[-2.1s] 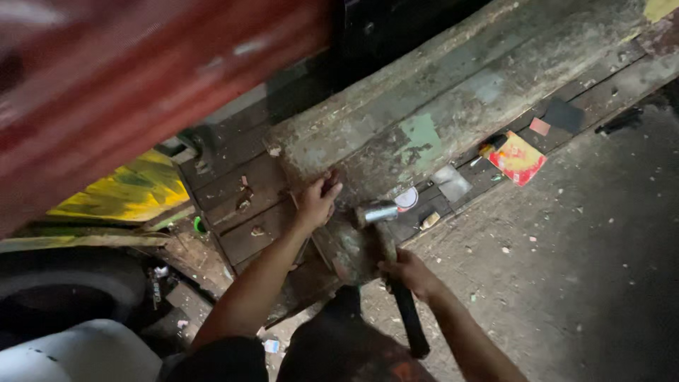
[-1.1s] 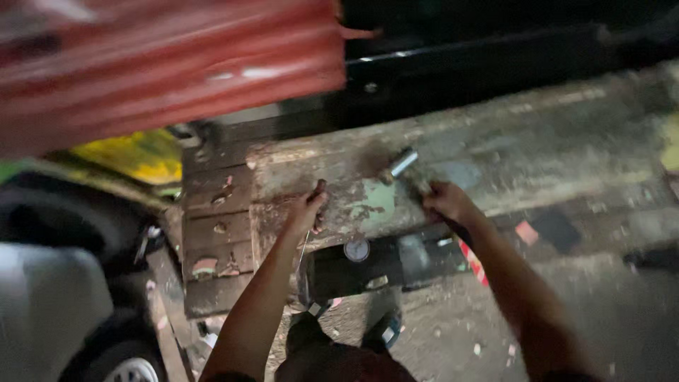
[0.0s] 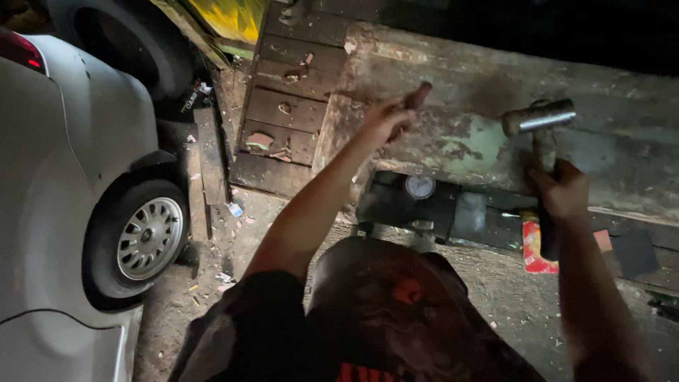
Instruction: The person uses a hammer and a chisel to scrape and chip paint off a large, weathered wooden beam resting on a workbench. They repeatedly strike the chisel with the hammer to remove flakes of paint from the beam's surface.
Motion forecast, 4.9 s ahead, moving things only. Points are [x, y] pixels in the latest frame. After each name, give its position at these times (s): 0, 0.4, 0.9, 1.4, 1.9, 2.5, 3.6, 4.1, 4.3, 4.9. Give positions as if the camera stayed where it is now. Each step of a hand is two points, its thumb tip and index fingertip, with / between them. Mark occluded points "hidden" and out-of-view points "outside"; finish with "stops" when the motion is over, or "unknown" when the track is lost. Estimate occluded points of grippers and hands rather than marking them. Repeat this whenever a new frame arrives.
metal-headed hammer with black grip: [544, 158] [545, 162] [535, 163] [529, 164] [532, 163] [505, 194] [439, 222] [436, 223] [434, 224] [380, 238]
thin chisel with reddish-brown handle: [403, 111] [367, 122] [355, 199] [362, 246] [329, 225] [288, 257] [294, 180] [305, 184] [302, 188] [334, 194]
left hand: [417, 111]/[420, 98] [388, 132]/[373, 117] [377, 184]/[368, 184] [384, 226]/[376, 223] [351, 202]/[338, 209] [309, 235]/[296, 241] [318, 172]/[316, 177] [330, 182]/[316, 190] [324, 191]/[310, 198] [348, 204]/[348, 196]
right hand: [532, 173]/[546, 181] [531, 183]/[534, 170] [529, 172]/[525, 169] [525, 178]/[523, 173] [528, 178]/[524, 171] [507, 226]/[502, 214] [421, 240]/[426, 232] [422, 244]/[429, 237] [421, 246]/[426, 239] [374, 253]/[381, 235]

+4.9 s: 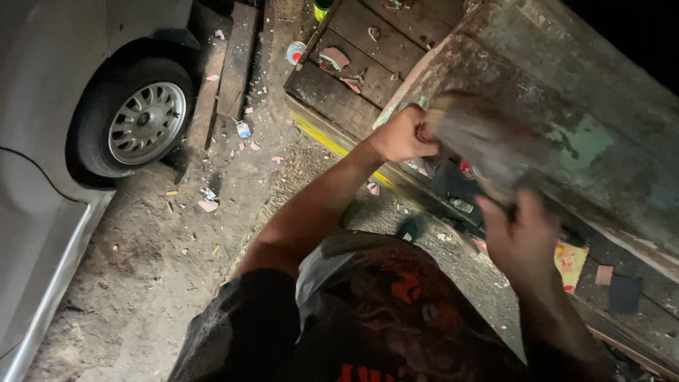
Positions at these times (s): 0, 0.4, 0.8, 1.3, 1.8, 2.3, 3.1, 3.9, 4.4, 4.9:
metal-headed hammer with black grip: [499, 186] [519, 186] [516, 191] [495, 217] [479, 242] [499, 227] [404, 135] [422, 137] [423, 140] [446, 157]
thin chisel with reddish-brown handle: [422, 133] [396, 113] [383, 121] [405, 164] [359, 149] [354, 136] hidden hidden hidden hidden
left hand: [435, 147]/[438, 140] [414, 128]/[404, 130] [401, 135]/[392, 134] [415, 161]/[421, 163] [377, 150]/[378, 147] [380, 134]/[376, 136] [397, 132]/[396, 115] [412, 126]/[411, 104] [417, 130]/[406, 100] [415, 133]/[408, 106]
right hand: [485, 199]/[499, 183] [515, 207]/[506, 198] [511, 208]/[500, 198] [487, 232]/[484, 226] [471, 253]/[484, 249] [497, 241]/[494, 247] [408, 170]/[445, 157] [424, 166]/[464, 152] [431, 173]/[461, 159] [445, 186]/[475, 177]

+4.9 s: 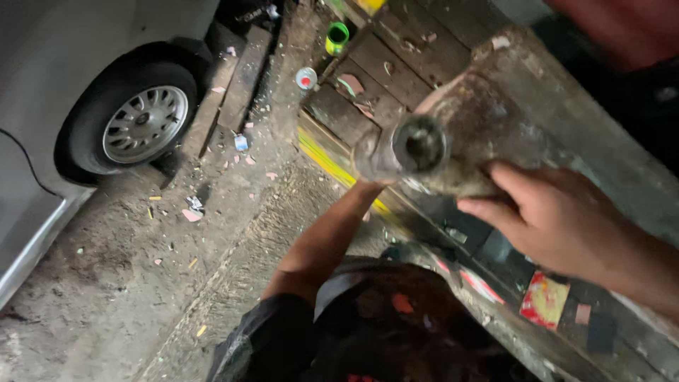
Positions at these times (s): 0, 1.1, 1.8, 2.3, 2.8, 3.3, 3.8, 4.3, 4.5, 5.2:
metal-headed hammer with black grip: [465, 180] [450, 166] [528, 167] [524, 209] [495, 243] [463, 240] [429, 279] [407, 257] [379, 251] [355, 229]
thin chisel with reddish-brown handle: hidden hidden [391, 136] [369, 137] [311, 130] [306, 55] [346, 34] [384, 128] [360, 143] [359, 136]
left hand: [421, 160]/[417, 135] [426, 160]/[425, 134] [409, 141]/[407, 144] [385, 149]/[387, 146] [330, 139]/[312, 142] [322, 66]/[312, 65] [358, 47]/[357, 43] [375, 137]/[388, 141] [343, 155]/[357, 146] [332, 136]/[346, 137]
right hand: [463, 206]/[490, 201] [454, 189]/[479, 188] [536, 187]/[525, 193] [526, 226]/[519, 235] [491, 257]/[485, 259] [436, 254]/[436, 253] [422, 282]/[415, 278] [397, 256]/[386, 252] [368, 244]/[362, 241] [345, 220]/[339, 220]

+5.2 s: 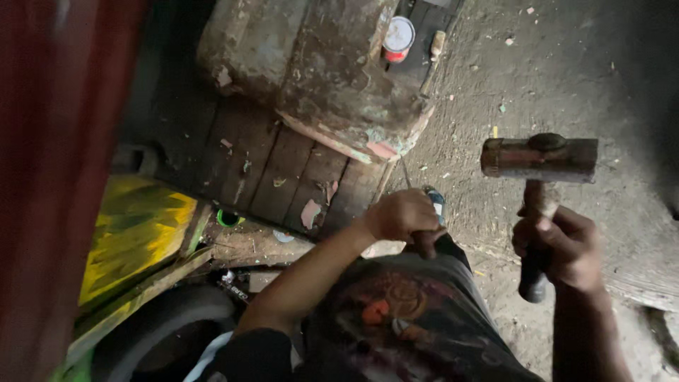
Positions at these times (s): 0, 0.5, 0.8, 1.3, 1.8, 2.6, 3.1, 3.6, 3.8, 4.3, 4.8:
metal-headed hammer with black grip: [538, 202] [543, 206] [526, 215] [540, 215] [540, 211] [522, 233] [504, 217] [532, 231] [538, 228] [541, 228] [527, 215]
thin chisel with reddish-brown handle: [417, 218] [415, 224] [415, 227] [428, 213] [425, 208] [430, 171] [430, 154] [448, 169] [449, 169] [448, 172] [445, 166]
left hand: [432, 248]/[425, 233] [443, 232]/[421, 235] [444, 235]/[415, 232] [455, 219]/[423, 218] [455, 211]/[424, 215] [453, 159]/[433, 171] [448, 141]/[431, 156] [468, 167]/[460, 163] [480, 171]/[462, 173] [474, 171]/[459, 175] [468, 167]/[463, 161]
right hand: [540, 220]/[524, 217] [547, 225]/[533, 220] [527, 237]/[508, 235] [546, 235]/[526, 227] [546, 230]/[526, 225] [506, 239]/[506, 227] [493, 234]/[494, 229] [525, 243]/[520, 234] [535, 238]/[528, 227] [535, 240]/[527, 229] [514, 235]/[518, 231]

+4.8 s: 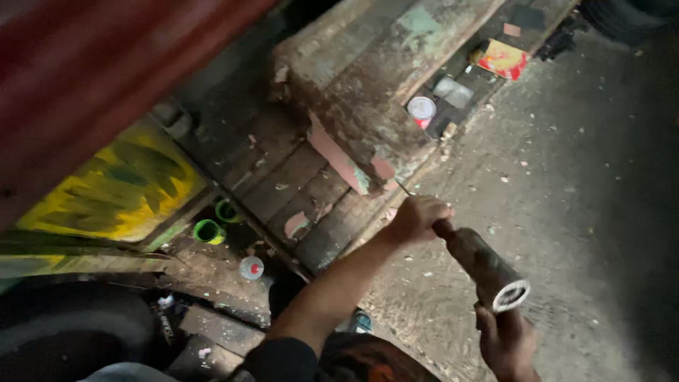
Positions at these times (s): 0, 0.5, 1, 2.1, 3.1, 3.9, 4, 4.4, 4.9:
metal-headed hammer with black grip: [496, 295] [523, 306] [523, 298] [561, 251] [560, 268] [545, 278] [546, 288] [520, 264] [569, 280]
thin chisel with reddish-brown handle: [430, 216] [431, 227] [428, 222] [439, 198] [447, 206] [443, 205] [444, 204] [440, 201] [445, 204]
left hand: [450, 223]/[447, 216] [448, 228]/[444, 226] [448, 224]/[434, 229] [465, 196]/[451, 197] [468, 205]/[458, 207] [467, 208]/[455, 204] [470, 212]/[451, 205] [461, 207]/[456, 201] [470, 205]/[455, 206]
right hand: [482, 312]/[486, 311] [514, 314]/[511, 316] [516, 311]/[509, 307] [549, 260]/[542, 262] [561, 283]/[541, 283] [528, 288]/[520, 286] [525, 292]/[523, 288] [526, 278]/[511, 285] [565, 292]/[549, 297]

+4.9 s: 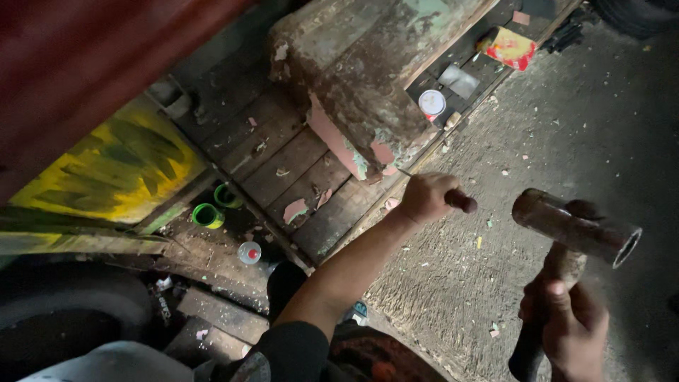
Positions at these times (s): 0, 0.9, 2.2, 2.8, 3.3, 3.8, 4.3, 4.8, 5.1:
metal-headed hammer with black grip: [561, 270] [544, 274] [582, 264] [564, 286] [578, 274] [570, 212] [575, 239] [543, 256] [547, 264]
thin chisel with reddish-brown handle: [443, 193] [443, 194] [445, 210] [447, 197] [459, 194] [469, 166] [445, 200] [433, 206] [434, 206]
left hand: [468, 195]/[453, 195] [467, 204]/[451, 195] [467, 214]/[451, 211] [473, 202]/[457, 202] [492, 196]/[471, 197] [493, 167]/[491, 154] [471, 202]/[455, 202] [461, 213]/[443, 210] [461, 218]/[443, 214]
right hand: [557, 281]/[541, 286] [518, 278]/[517, 282] [576, 283]/[560, 296] [575, 304]/[544, 295] [582, 287]/[550, 284] [571, 229]/[561, 237] [577, 248]/[551, 260] [547, 264]/[524, 275] [552, 273]/[527, 282]

